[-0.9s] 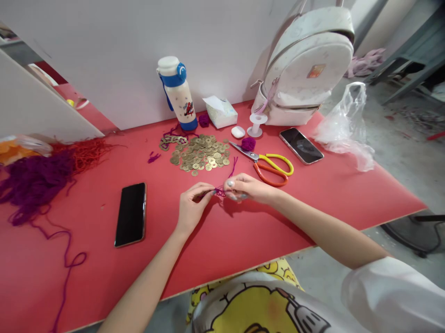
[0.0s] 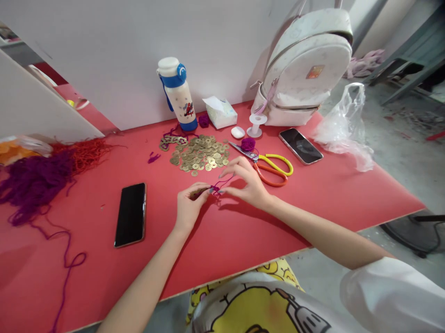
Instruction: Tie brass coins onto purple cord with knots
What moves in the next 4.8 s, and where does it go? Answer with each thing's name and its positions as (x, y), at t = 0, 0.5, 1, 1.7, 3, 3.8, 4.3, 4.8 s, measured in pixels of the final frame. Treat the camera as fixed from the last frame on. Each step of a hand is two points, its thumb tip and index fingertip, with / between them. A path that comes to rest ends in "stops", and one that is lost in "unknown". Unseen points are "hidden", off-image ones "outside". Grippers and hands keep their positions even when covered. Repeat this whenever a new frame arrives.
purple cord with brass coins: (216, 190) (212, 188) (215, 190) (212, 191) (219, 197) (224, 196) (224, 202) (218, 202)
left hand: (212, 190)/(213, 189) (207, 185)/(206, 185) (204, 185)/(203, 184) (211, 188)/(208, 187) (218, 198)/(215, 191) (223, 203)/(225, 200) (224, 201)/(227, 202) (218, 190)/(220, 197)
right hand: (219, 188)/(220, 179) (219, 196)/(218, 196) (220, 189)/(232, 205) (213, 204)/(217, 208) (226, 175)/(225, 191) (235, 165)/(233, 179) (234, 160)/(234, 174) (223, 178)/(220, 169)

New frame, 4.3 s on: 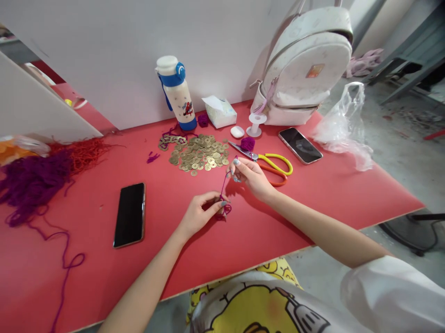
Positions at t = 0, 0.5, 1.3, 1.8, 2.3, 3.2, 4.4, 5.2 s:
purple cord with brass coins: (224, 202) (218, 202) (213, 202) (213, 197) (215, 199) (223, 201) (211, 193) (218, 189)
left hand: (224, 201)/(226, 202) (217, 190)/(220, 197) (209, 186)/(216, 187) (204, 183)/(209, 192) (215, 191)/(209, 206) (225, 206)/(221, 209) (208, 189)/(211, 193) (205, 193)/(208, 199)
right hand: (234, 160)/(233, 174) (223, 178)/(220, 169) (212, 194)/(212, 193) (214, 192)/(220, 195) (218, 193)/(217, 200) (219, 187)/(221, 194) (215, 190)/(212, 189) (235, 168)/(230, 165)

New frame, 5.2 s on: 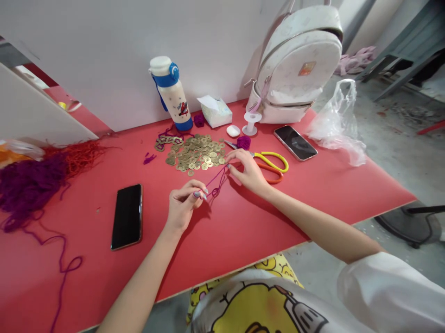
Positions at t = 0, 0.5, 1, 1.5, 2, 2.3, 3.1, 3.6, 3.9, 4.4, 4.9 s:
purple cord with brass coins: (214, 189) (199, 188) (205, 192) (214, 188) (216, 187) (214, 190) (215, 188) (216, 192) stops
left hand: (201, 192)/(205, 198) (193, 183)/(197, 187) (199, 186)/(203, 190) (207, 189)/(212, 188) (210, 189)/(214, 190) (210, 189)/(214, 192) (211, 190)/(216, 191) (209, 191)/(215, 191) (210, 193)/(217, 193) (213, 194)/(219, 195) (212, 192)/(217, 191)
right hand: (231, 167)/(226, 165) (207, 208)/(199, 193) (209, 210)/(213, 214) (220, 179)/(222, 190) (222, 177)/(217, 184) (220, 186)/(212, 191) (220, 179)/(216, 186) (217, 183)/(214, 185) (215, 188)/(214, 188) (215, 192)/(216, 192) (218, 187)/(215, 184)

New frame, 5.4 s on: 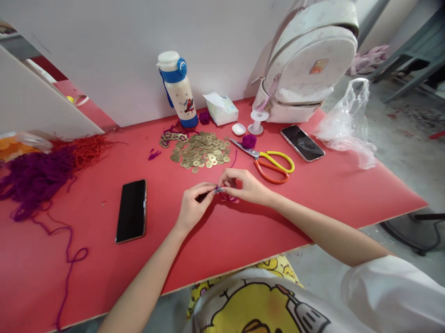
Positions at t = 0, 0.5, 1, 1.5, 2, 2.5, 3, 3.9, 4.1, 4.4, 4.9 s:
purple cord with brass coins: (222, 192) (223, 189) (220, 185) (216, 188) (213, 179) (215, 179) (215, 183) (216, 184) (219, 187) stops
left hand: (216, 191)/(221, 191) (216, 190)/(220, 191) (213, 188)/(217, 189) (214, 187)/(218, 188) (206, 181)/(211, 181) (205, 181)/(209, 181) (211, 185)/(215, 186) (213, 185)/(214, 186) (217, 189)/(218, 188) (219, 191)/(216, 188) (221, 193)/(211, 189)
right hand: (220, 189)/(221, 189) (251, 159)/(254, 174) (245, 147)/(255, 117) (220, 190)/(218, 185) (253, 142)/(252, 149) (232, 163)/(228, 162) (221, 182)/(220, 179) (215, 190)/(215, 181) (220, 182)/(221, 182) (224, 175)/(226, 179) (223, 179)/(225, 184)

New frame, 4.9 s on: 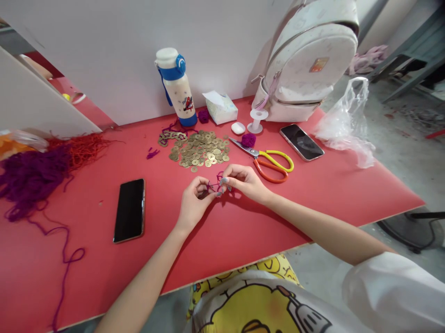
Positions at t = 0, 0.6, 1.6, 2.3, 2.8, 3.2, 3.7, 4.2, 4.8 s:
left hand: (220, 192)/(210, 188) (222, 197)/(216, 193) (219, 188)/(216, 179) (209, 185)/(210, 184) (217, 190)/(219, 190) (215, 188)/(212, 191) (204, 180)/(203, 180) (199, 177)/(196, 180) (195, 176)/(193, 182)
right hand: (223, 178)/(224, 184) (237, 159)/(238, 166) (240, 149)/(241, 157) (251, 144)/(257, 136) (217, 184)/(218, 186) (221, 179)/(223, 180) (222, 179)/(220, 175) (218, 193)/(218, 196) (219, 191)/(229, 199)

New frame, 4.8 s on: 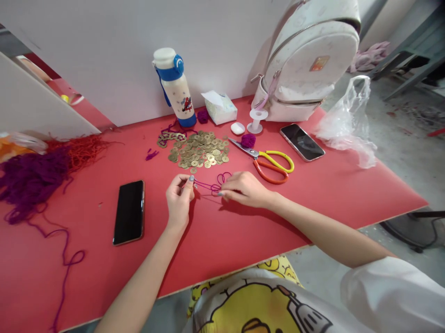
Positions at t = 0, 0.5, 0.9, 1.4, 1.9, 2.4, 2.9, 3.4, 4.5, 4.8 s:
purple cord with brass coins: (211, 187) (212, 184) (212, 192) (217, 186) (222, 177) (218, 179) (214, 181) (213, 186) (219, 190) (235, 195)
left hand: (194, 177)/(192, 184) (186, 175)/(184, 180) (211, 185)/(210, 190) (211, 189)/(212, 192) (210, 186)/(212, 190) (204, 180)/(206, 186) (204, 181)/(204, 189) (210, 188)/(212, 193) (213, 191)/(216, 194) (229, 214)/(231, 219)
right hand: (219, 193)/(228, 200) (261, 148)/(254, 175) (217, 186)/(214, 187) (222, 177)/(223, 182) (252, 140)/(241, 138) (253, 146)/(258, 123) (242, 158)/(234, 155) (217, 192)/(216, 196) (227, 170)/(226, 181) (244, 144)/(245, 156)

